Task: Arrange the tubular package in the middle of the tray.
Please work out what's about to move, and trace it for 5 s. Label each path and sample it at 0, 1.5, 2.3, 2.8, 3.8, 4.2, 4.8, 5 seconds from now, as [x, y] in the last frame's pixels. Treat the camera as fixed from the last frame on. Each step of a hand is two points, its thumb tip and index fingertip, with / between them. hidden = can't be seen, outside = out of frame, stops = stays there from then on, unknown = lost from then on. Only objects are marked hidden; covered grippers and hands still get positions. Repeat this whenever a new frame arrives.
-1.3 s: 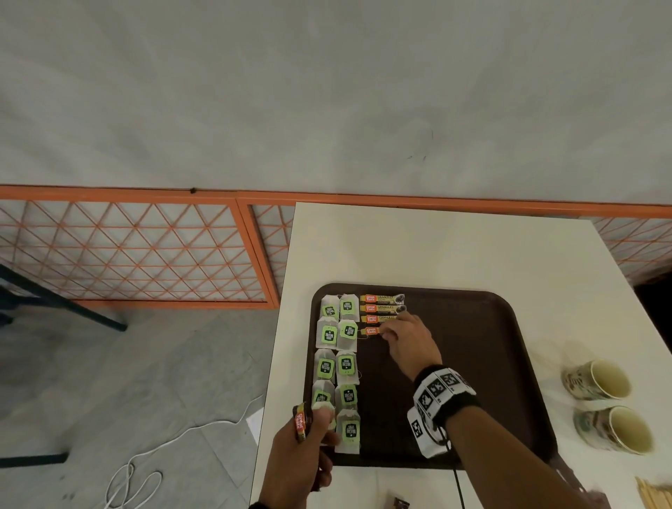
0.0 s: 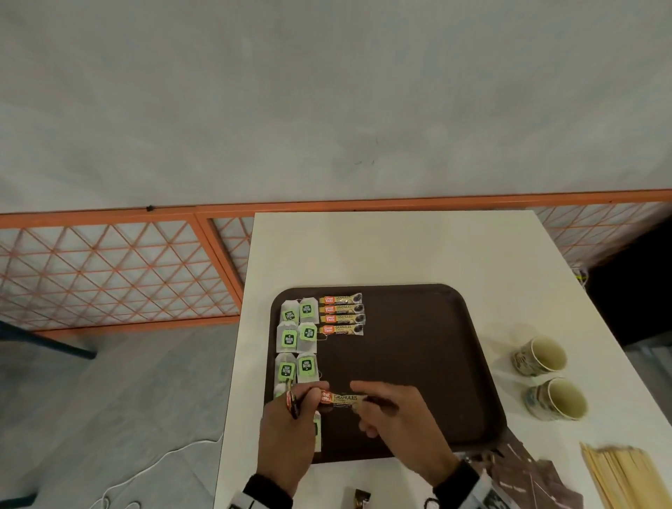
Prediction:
orange coffee stick sachet: [342, 399] [336, 340] stops
orange coffee stick sachet: [292, 402] [248, 421] [336, 406] [335, 398] [334, 353] [342, 353] stops
left hand: [315, 390]/[330, 388] [260, 399]/[281, 414] [313, 397]/[337, 389] [301, 407]/[304, 398] [264, 456]/[266, 455] [312, 482]/[311, 494] outside/[354, 508] outside
right hand: [358, 406]/[347, 386] [346, 340]/[340, 337] [364, 423]/[348, 400] [362, 392]/[357, 388] [347, 354]/[339, 356] [392, 428]/[383, 429] outside outside

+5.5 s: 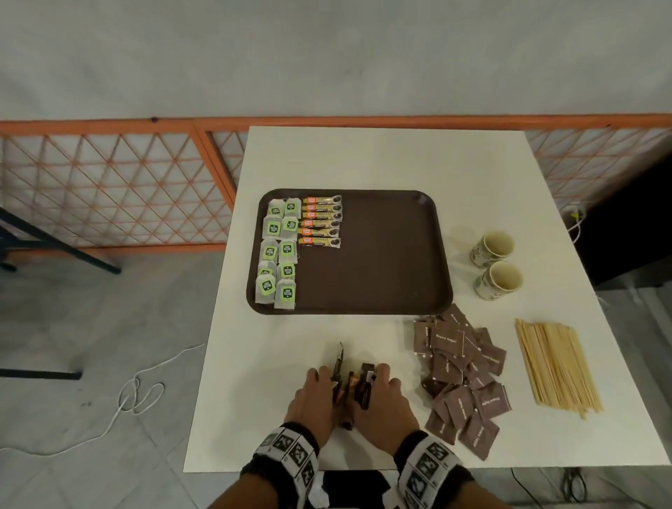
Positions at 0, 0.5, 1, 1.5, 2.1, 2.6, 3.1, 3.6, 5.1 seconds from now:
bunch of coffee stick sachets: [351, 390] [326, 352] [316, 325] [331, 304] [268, 310] [242, 280] [257, 266] [257, 262] [260, 270]
orange coffee stick sachet: hidden hidden hidden hidden hidden [310, 285] [311, 273] [314, 260] [312, 242]
left hand: [340, 397]/[330, 378] [326, 362]/[323, 370] [316, 322]/[323, 334] [313, 309]/[311, 323] [293, 302]/[305, 302] [291, 278]/[296, 284] [293, 264]/[298, 263] [281, 258]/[282, 261] [272, 252]/[283, 261]
right hand: [352, 395]/[371, 375] [357, 355]/[360, 331] [328, 327]/[322, 321] [330, 307]/[328, 314] [272, 334]/[295, 305] [288, 310]/[283, 279] [315, 281]/[329, 238] [335, 259]/[332, 257] [307, 275]/[302, 266]

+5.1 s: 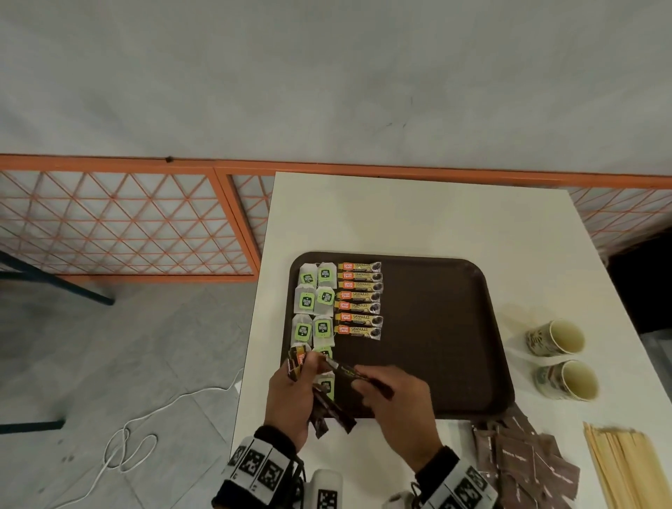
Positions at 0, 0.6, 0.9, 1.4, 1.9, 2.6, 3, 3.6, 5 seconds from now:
bunch of coffee stick sachets: [309, 388] [310, 394] [298, 403] [294, 406] [282, 376] [295, 382] [302, 391] [281, 399] [303, 382]
orange coffee stick sachet: [346, 370] [352, 373] [360, 350] [350, 344] [358, 342] stops
orange coffee stick sachet: hidden hidden hidden hidden hidden [341, 391] [352, 377] [357, 360] [357, 352]
left hand: [315, 350]/[326, 357] [328, 367]/[329, 366] [314, 375]/[313, 379] [311, 376]/[311, 381] [291, 344]/[300, 362] [324, 367]/[321, 364] [328, 373]/[324, 373] [308, 374]/[304, 386] [337, 385]/[338, 383]
right hand: [359, 384]/[353, 372] [376, 376]/[372, 366] [379, 351]/[385, 347] [359, 348]/[356, 346] [305, 420]/[315, 416] [368, 406]/[364, 394] [377, 377]/[375, 372] [368, 364]/[362, 366] [387, 395]/[382, 389]

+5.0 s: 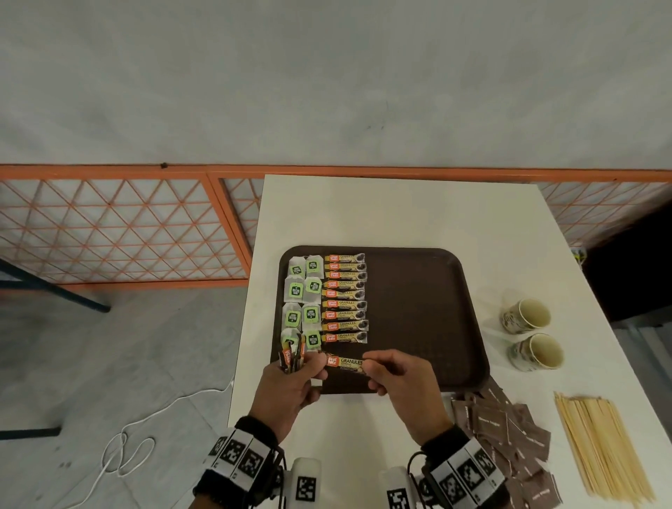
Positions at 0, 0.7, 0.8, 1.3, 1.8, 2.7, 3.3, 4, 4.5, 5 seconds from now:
bunch of coffee stick sachets: [292, 357] [272, 386] [273, 389] [264, 387] [317, 403] hidden hidden hidden hidden hidden
orange coffee stick sachet: [345, 363] [350, 368] [348, 368] [336, 349] [345, 348] stops
orange coffee stick sachet: hidden hidden hidden hidden hidden [326, 381] [340, 371] [343, 363] stops
orange coffee stick sachet: hidden hidden hidden hidden hidden [295, 385] [271, 392] [297, 379] [348, 380] [338, 377]
left hand: [323, 357]/[324, 358] [296, 381]/[296, 390] [297, 385]/[297, 392] [253, 358]/[290, 378] [315, 368]/[330, 392] [321, 374]/[328, 388] [280, 382]/[298, 405] [285, 356]/[307, 351] [312, 404]/[313, 412] [316, 404]/[314, 410]
right hand: [368, 364]/[363, 358] [369, 356]/[373, 352] [354, 370]/[352, 364] [338, 350]/[340, 351] [323, 379]/[324, 384] [347, 384]/[345, 382] [346, 375]/[345, 369] [300, 405]/[301, 408] [371, 378]/[368, 387] [348, 378]/[345, 380]

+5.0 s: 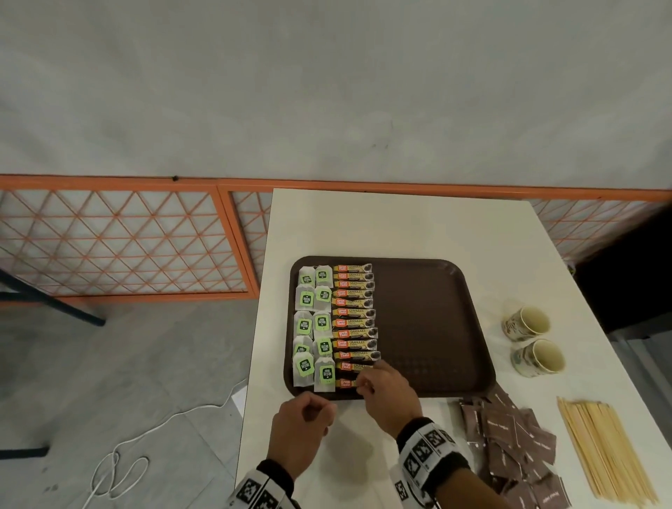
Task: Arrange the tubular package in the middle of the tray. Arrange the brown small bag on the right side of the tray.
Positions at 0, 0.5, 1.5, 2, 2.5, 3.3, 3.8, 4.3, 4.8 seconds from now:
orange coffee stick sachet: [353, 367] [350, 363] [369, 364] stops
orange coffee stick sachet: [351, 383] [350, 376] [371, 375] stops
stack of brown sugar packets: [494, 420] [494, 420] [493, 419] [491, 419] [479, 426] [371, 388] [387, 344] [366, 343] [345, 345]
brown sugar packet: hidden hidden hidden hidden hidden [440, 389] [415, 348] [411, 312] [390, 286]
left hand: [333, 407]/[331, 413] [325, 413]/[325, 420] [491, 416]/[464, 406] [492, 427]/[477, 417] [489, 436]/[484, 419] [378, 394]/[385, 368] [402, 353]/[398, 324] [369, 338]/[369, 322] [349, 343]/[346, 329]
right hand: [361, 383]/[358, 385] [358, 373]/[357, 376] [494, 427]/[513, 417] [495, 440]/[496, 425] [495, 437]/[497, 428] [458, 382]/[449, 379] [434, 355]/[428, 359] [420, 315]/[419, 317] [388, 291]/[401, 282]

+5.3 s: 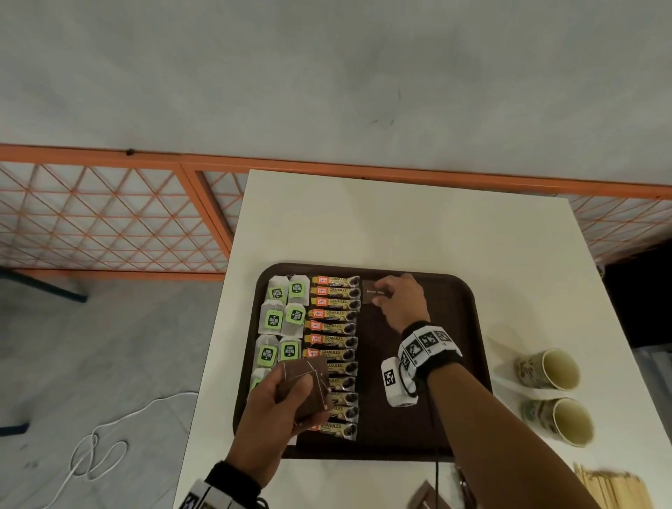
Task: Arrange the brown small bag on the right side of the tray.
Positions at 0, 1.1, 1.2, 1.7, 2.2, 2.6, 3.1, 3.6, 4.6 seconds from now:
stack of brown sugar packets: [306, 385] [367, 373] [366, 367] [331, 393] [319, 397] [320, 399] [310, 399] [308, 400] [328, 380]
brown sugar packet: hidden [402, 346] [394, 352] [407, 296] [406, 290] [416, 287] [408, 293] [418, 288] [404, 293]
left hand: [308, 381]/[311, 360] [374, 359]/[378, 339] [378, 351]/[377, 337] [341, 387]/[343, 377] [329, 389]/[331, 375] [331, 395]/[333, 380] [322, 393]/[322, 378] [321, 395]/[322, 380] [331, 384]/[336, 348]
right hand: [378, 298]/[378, 285] [424, 346]/[415, 348] [414, 351]/[406, 352] [415, 291]/[416, 293] [415, 284]/[417, 289] [371, 303]/[368, 288] [403, 290]/[421, 280] [420, 287]/[415, 289] [369, 336]/[373, 344]

